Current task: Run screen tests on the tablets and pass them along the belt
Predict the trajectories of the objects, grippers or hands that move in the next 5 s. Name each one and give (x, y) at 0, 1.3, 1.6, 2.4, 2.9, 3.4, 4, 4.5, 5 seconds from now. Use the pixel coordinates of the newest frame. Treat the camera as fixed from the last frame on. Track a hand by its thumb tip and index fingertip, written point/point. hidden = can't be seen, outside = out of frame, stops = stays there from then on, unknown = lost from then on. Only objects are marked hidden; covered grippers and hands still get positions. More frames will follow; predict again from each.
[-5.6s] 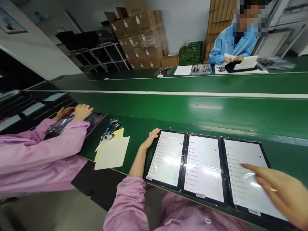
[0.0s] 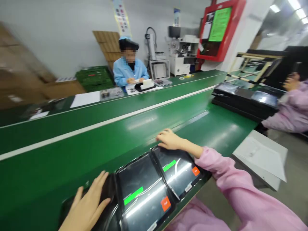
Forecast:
right hand: (157, 147)/(156, 144) (173, 159)/(173, 156) (154, 169)/(149, 164) (175, 133)/(174, 136) (176, 127)/(176, 129) (170, 131)/(169, 138) (174, 126)/(170, 138) (167, 141)/(169, 140) unknown

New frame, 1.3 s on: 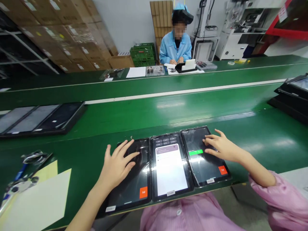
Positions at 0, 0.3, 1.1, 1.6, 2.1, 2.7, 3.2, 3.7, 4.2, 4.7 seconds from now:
left hand: (135, 157)/(138, 151) (130, 150)/(135, 146) (144, 136)/(146, 133) (148, 131)/(147, 141) (179, 132)/(177, 131) (181, 133)/(180, 129) (166, 133)/(165, 124) (128, 142)/(129, 136) (117, 189)/(127, 181) (134, 181)/(137, 166)
right hand: (203, 147)/(202, 145) (183, 148)/(179, 142) (212, 123)/(208, 126) (213, 118)/(211, 120) (204, 120)/(200, 126) (212, 115)/(202, 126) (199, 128)/(200, 128) unknown

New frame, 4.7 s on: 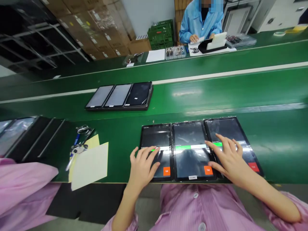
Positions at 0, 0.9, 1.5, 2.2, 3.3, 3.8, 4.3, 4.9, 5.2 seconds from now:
left hand: (159, 160)/(159, 147) (156, 149)/(153, 138) (167, 134)/(166, 124) (167, 131)/(167, 126) (197, 138)/(203, 132) (198, 137)/(202, 128) (134, 164)/(134, 158) (134, 173)/(132, 155) (137, 177)/(133, 156)
right hand: (205, 157)/(205, 141) (248, 149)/(245, 140) (244, 131)/(242, 131) (243, 130)/(240, 126) (244, 130)/(238, 126) (244, 130)/(239, 125) (190, 177)/(187, 164) (213, 161)/(204, 159) (199, 176)/(194, 179)

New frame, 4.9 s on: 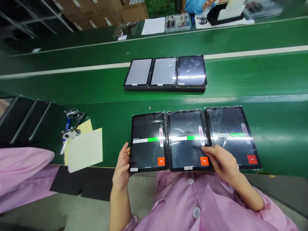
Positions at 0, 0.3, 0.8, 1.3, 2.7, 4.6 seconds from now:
black tray of three tablets: (187, 140) (187, 140) (187, 140) (187, 140) (187, 140) outside
left hand: (129, 160)/(127, 142) (131, 164)/(128, 143) (135, 163)/(124, 145) (141, 139)/(145, 130) (200, 119)/(200, 117) (228, 92)/(224, 101)
right hand: (211, 154)/(201, 152) (195, 169)/(189, 171) (222, 193)/(208, 170) (194, 188)/(191, 161) (241, 116)/(237, 113) outside

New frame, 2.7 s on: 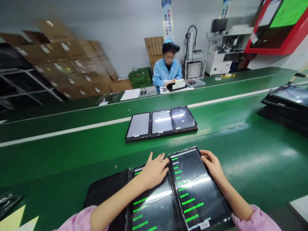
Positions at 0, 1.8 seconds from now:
black tray of three tablets: (153, 199) (251, 179)
left hand: (167, 167)/(169, 163) (186, 135)/(189, 142)
right hand: (201, 155)/(200, 151) outside

